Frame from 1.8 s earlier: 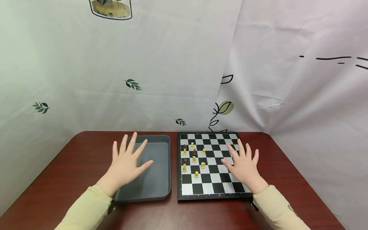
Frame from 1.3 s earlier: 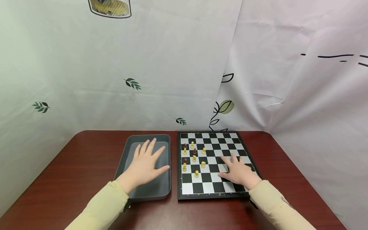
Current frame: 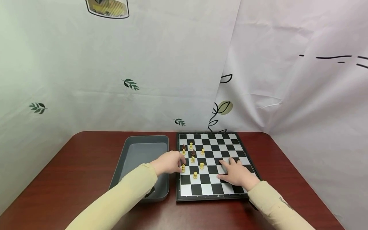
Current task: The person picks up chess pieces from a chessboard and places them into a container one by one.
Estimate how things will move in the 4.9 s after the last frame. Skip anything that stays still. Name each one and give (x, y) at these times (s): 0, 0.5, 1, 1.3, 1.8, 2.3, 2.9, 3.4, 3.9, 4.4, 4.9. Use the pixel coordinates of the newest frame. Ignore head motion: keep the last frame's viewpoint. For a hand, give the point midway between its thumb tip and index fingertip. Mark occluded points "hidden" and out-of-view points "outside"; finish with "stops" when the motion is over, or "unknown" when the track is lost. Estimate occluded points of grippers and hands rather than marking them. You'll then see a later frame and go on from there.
cream chess bishop: (183, 169) (183, 169) (183, 169) (184, 169) (182, 165) (171, 158) (159, 154) (156, 152) (158, 153) stops
left hand: (180, 170) (181, 169) (181, 169) (180, 169) (179, 165) (168, 158) (155, 154) (151, 153) (153, 154) (155, 153) (155, 152)

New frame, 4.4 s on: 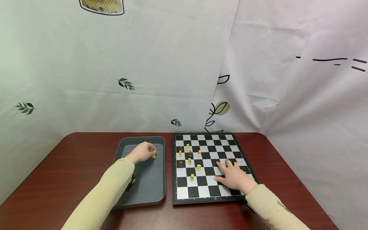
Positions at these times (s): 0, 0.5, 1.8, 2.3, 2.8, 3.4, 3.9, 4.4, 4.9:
left hand: (151, 154) (151, 154) (163, 151) (173, 157) (177, 163) stops

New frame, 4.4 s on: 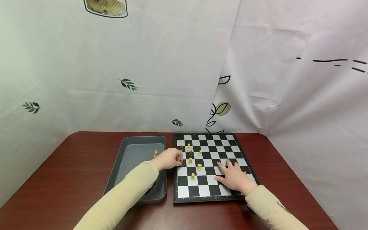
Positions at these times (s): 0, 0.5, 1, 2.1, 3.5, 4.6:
dark brown chess piece: (182, 162) (181, 161) (177, 160) (158, 158) (156, 161) (156, 163)
left hand: (178, 165) (179, 163) (173, 160) (153, 160) stops

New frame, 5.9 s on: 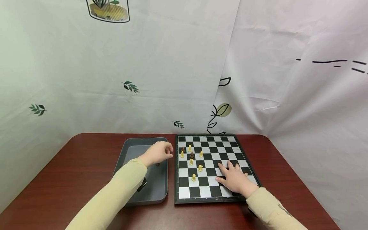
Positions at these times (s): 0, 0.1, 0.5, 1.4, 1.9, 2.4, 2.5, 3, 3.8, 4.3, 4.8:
cream chess pawn: (182, 155) (182, 155) (182, 155) (182, 155) (182, 154) (182, 155) (182, 155) (182, 155) (180, 152) (175, 149) (165, 149)
left hand: (169, 156) (171, 156) (175, 155) (179, 156) (179, 156) (179, 156) (179, 156) (179, 156) (177, 153) (172, 151) (161, 149)

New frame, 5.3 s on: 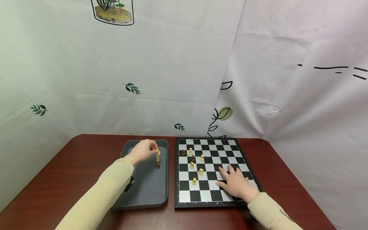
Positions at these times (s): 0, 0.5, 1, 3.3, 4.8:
cream chess pawn: (158, 152) (153, 155) (152, 157) (152, 159) hidden
left hand: (154, 153) (149, 156) (147, 159) (150, 157) (171, 151)

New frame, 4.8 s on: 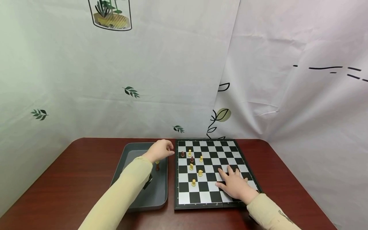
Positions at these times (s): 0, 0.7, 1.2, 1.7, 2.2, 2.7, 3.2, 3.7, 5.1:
dark brown chess pawn: (183, 155) (183, 155) (183, 154) (183, 154) (183, 154) (183, 154) (183, 154) (183, 153) (167, 157)
left hand: (170, 153) (179, 154) (180, 155) (180, 157) (180, 157) (180, 156) (180, 156) (180, 155) (164, 159)

